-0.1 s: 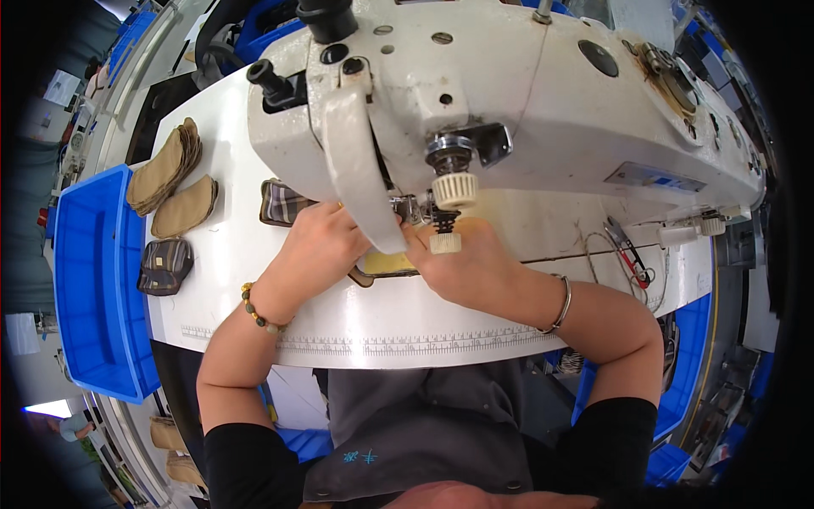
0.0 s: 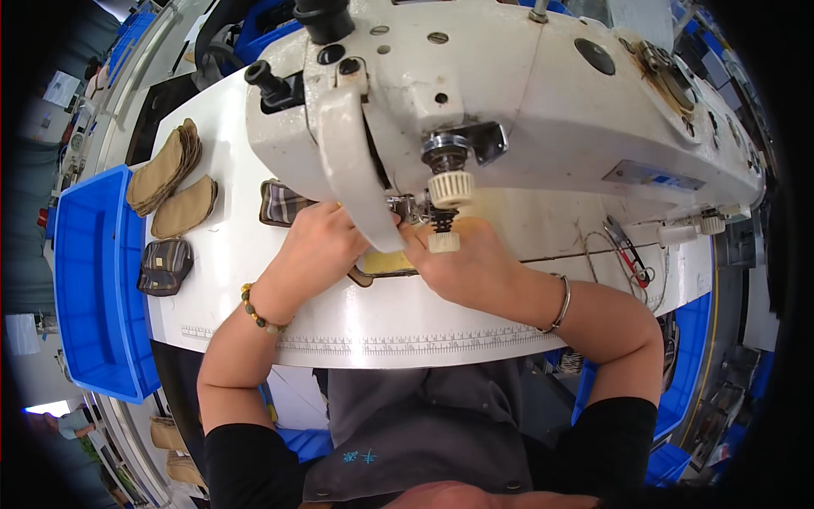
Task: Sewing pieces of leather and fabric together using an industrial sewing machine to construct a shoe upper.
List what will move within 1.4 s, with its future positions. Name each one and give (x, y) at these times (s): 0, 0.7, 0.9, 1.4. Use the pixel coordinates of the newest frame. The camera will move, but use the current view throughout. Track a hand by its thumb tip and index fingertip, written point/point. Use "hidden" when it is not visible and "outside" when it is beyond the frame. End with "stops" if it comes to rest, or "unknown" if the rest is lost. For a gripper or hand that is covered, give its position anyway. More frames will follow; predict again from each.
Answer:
plaid fabric upper with tan lining: (318, 202) (318, 199) (321, 226) (558, 333)
left hand: (365, 238)/(384, 218) (363, 232)/(379, 215) (360, 269)/(374, 251) (413, 390)/(411, 382)
right hand: (430, 254)/(401, 226) (424, 244)/(429, 244) (429, 245)/(442, 245) (621, 362)/(614, 357)

